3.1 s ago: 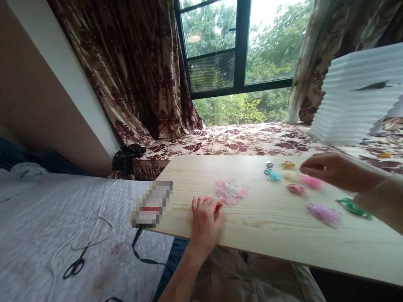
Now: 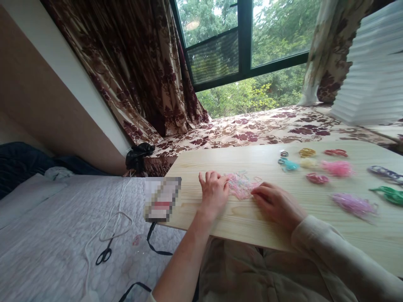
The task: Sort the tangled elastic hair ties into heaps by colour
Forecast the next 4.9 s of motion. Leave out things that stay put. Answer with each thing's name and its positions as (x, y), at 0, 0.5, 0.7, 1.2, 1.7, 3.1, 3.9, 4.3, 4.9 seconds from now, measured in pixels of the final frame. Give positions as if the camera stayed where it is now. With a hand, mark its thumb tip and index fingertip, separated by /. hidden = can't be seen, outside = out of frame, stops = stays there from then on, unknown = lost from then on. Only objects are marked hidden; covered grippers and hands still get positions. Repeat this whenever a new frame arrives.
left hand: (227, 183)/(231, 179) (226, 184)/(228, 182) (226, 184)/(228, 183) (231, 187)/(234, 187) (239, 192)/(244, 193) (242, 194)/(247, 194) (241, 192)/(246, 193) (236, 189)/(240, 191) (232, 186)/(236, 185)

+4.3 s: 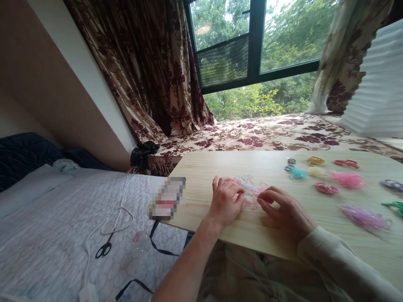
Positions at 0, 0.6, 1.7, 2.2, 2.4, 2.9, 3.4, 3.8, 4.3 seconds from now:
small yellow hair tie: (257, 199) (257, 198) (334, 162) (324, 165) hidden hidden hidden hidden hidden
right hand: (260, 197)/(258, 202) (260, 197)/(259, 202) (330, 156)/(334, 158) (322, 160)/(322, 160) (331, 152)/(335, 156) (275, 201)/(274, 209) (266, 199)/(261, 203) stops

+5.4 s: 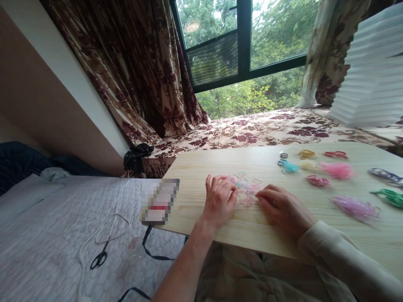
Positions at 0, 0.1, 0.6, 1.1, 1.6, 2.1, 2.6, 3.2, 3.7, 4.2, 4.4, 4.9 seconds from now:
left hand: (234, 190)/(237, 193) (234, 190)/(237, 193) (231, 191)/(236, 192) (239, 196)/(246, 191) (243, 199)/(249, 197) (233, 192)/(240, 191) (233, 197)/(235, 198) (234, 193)/(238, 195) (231, 188)/(235, 187) (245, 196)/(249, 183) (247, 197)/(251, 185) (231, 188)/(237, 179)

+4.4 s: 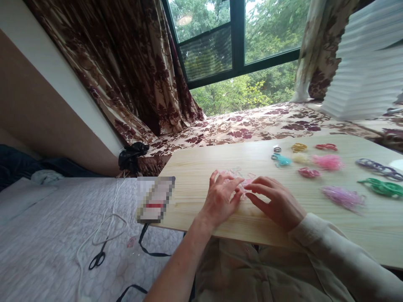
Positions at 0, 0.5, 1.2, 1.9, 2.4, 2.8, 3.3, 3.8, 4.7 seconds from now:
small pale translucent hair tie: (244, 190) (248, 190) (348, 153) hidden hidden hidden hidden hidden hidden
left hand: (241, 191)/(245, 180) (226, 184)/(232, 174) (222, 182)/(227, 176) (219, 184)/(223, 184) (216, 186)/(223, 184) (224, 189)/(229, 190) (235, 191)/(235, 194) (232, 191)/(233, 197) (240, 192)/(243, 196)
right hand: (248, 191)/(243, 190) (250, 188)/(248, 192) (347, 148)/(351, 152) (315, 182)/(306, 178) (252, 193)/(246, 196) stops

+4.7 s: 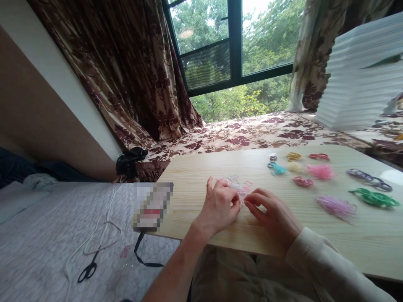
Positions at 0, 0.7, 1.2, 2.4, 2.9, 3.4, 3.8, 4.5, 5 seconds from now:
small yellow hair tie: (242, 200) (243, 196) (244, 196) (332, 163) (299, 160) hidden hidden hidden hidden
left hand: (237, 200)/(240, 204) (232, 198)/(237, 201) (236, 199)/(241, 203) (221, 194)/(224, 193) (219, 193)/(223, 193) (222, 194)/(227, 194) (224, 197)/(231, 195) (230, 191)/(232, 192) (230, 191)/(232, 195)
right hand: (247, 199)/(245, 204) (249, 199)/(244, 198) (248, 199)/(244, 198) (329, 161)/(333, 164) (295, 152)/(294, 149) unknown

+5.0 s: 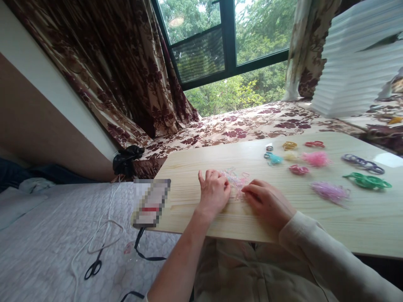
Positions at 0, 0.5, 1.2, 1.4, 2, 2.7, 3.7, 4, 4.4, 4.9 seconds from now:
small lilac hair tie: hidden hidden (225, 201) (224, 199) (236, 195) (243, 193) (347, 190) (305, 199) (345, 195) (335, 196)
left hand: (227, 183)/(229, 187) (217, 193)/(220, 194) (225, 200)/(224, 201) (222, 199)/(223, 202) (227, 197)/(230, 201) (219, 192)/(222, 194) (216, 194)/(219, 192) stops
right hand: (246, 192)/(241, 194) (246, 192)/(241, 194) (246, 191)/(241, 193) (246, 191)/(241, 193) (242, 194)/(239, 194) (246, 191)/(244, 197) (350, 189)/(344, 189) (310, 198)/(304, 200) (350, 195)/(341, 194) (339, 195)/(333, 195)

